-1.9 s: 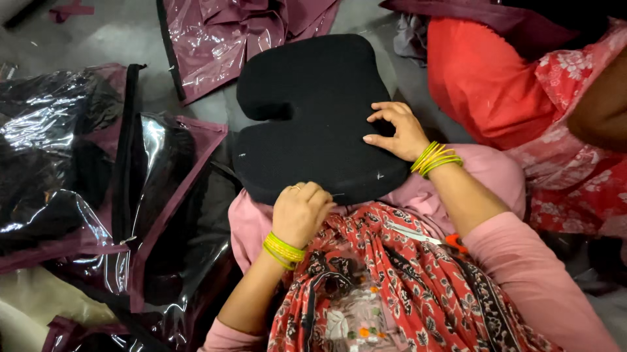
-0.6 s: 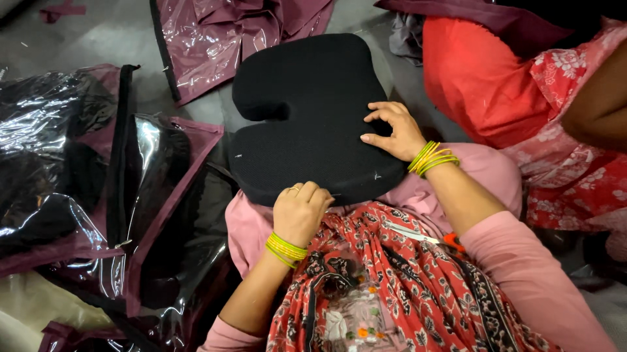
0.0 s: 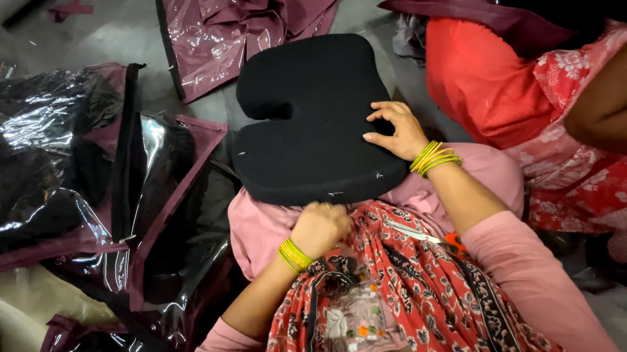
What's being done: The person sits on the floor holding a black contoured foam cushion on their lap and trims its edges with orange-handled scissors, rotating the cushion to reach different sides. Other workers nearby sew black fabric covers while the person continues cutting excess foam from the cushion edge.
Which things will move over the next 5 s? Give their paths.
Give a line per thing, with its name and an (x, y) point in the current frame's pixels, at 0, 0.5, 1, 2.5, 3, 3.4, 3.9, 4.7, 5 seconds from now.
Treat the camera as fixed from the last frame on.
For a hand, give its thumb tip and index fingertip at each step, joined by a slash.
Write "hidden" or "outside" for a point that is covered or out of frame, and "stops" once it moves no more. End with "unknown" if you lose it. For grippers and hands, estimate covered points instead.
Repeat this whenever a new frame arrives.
black contoured foam cushion: (318, 119) (319, 121) (322, 121) (318, 132) (316, 120) (310, 121) (304, 120) (309, 122) (308, 124)
left hand: (345, 233)/(342, 230) (298, 218)/(299, 212) (254, 161)/(239, 143) (255, 186)/(250, 163) (269, 175)/(269, 158) (330, 197)/(326, 189) (331, 196)/(326, 190) (319, 244)/(315, 241) (319, 228)/(315, 224)
right hand: (368, 138)/(371, 119) (369, 140)/(372, 120) (373, 138)/(377, 121) (310, 221)/(288, 175) (373, 145)/(371, 132) (350, 195)/(341, 166) (347, 193)/(339, 165) (333, 200)/(326, 190) (337, 202)/(337, 196)

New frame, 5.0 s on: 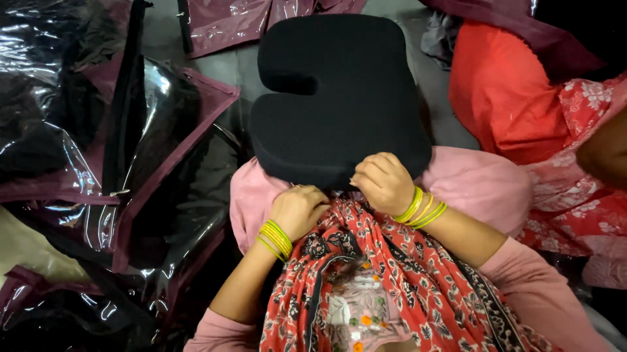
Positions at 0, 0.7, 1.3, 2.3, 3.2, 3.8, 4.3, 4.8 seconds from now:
black contoured foam cushion: (340, 99) (335, 82) (340, 90) (337, 92) (338, 91) (336, 86) (338, 91) (349, 94)
orange-handled scissors: hidden (435, 223) (453, 233) (391, 168) (397, 171) (409, 173) (437, 119) (446, 91)
left hand: (327, 208)/(323, 204) (345, 172)/(348, 164) (345, 210)/(331, 207) (327, 183)/(326, 143) (328, 180)/(326, 140) (341, 176)/(340, 142) (313, 159)/(316, 155) (249, 170)/(238, 149)
right hand: (355, 185)/(357, 179) (446, 234)/(452, 226) (470, 253)/(471, 235) (405, 175)/(416, 158) (412, 181)/(421, 165) (422, 185)/(431, 176) (419, 128)/(436, 126) (433, 102)/(441, 104)

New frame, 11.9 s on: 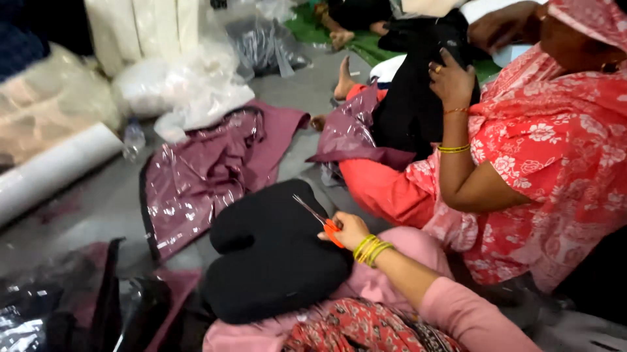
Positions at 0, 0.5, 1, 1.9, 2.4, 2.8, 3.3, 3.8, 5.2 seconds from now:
black contoured foam cushion: (278, 250) (272, 261) (271, 236) (287, 256) stops
orange-handled scissors: (322, 221) (321, 226) (321, 225) (320, 235) (330, 238) stops
right hand: (321, 237)/(337, 230) (320, 243)/(334, 237) (320, 242)/(331, 236) (326, 250)/(336, 236) (332, 253)/(352, 247) stops

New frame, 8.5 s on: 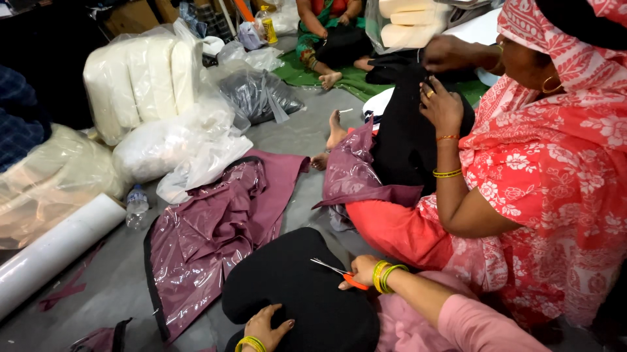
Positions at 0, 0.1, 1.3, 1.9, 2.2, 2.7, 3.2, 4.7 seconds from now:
black contoured foam cushion: (297, 298) (297, 298) (295, 297) (295, 297) (296, 297) (295, 297) (296, 295) (279, 288)
orange-handled scissors: (340, 272) (340, 272) (339, 271) (339, 269) (339, 269) (339, 269) (339, 267) (335, 331)
left hand: (292, 322)/(277, 305) (292, 322)/(277, 305) (291, 321)/(277, 304) (291, 320)/(277, 304) (291, 321)/(277, 305) (291, 319)/(277, 302) (291, 318)/(276, 302) (279, 304)/(267, 292)
right hand: (342, 289)/(361, 281) (342, 289)/(360, 280) (341, 288)/(359, 278) (341, 288)/(359, 277) (342, 287)/(359, 277) (341, 287)/(358, 277) (341, 284)/(358, 275) (350, 333)/(350, 314)

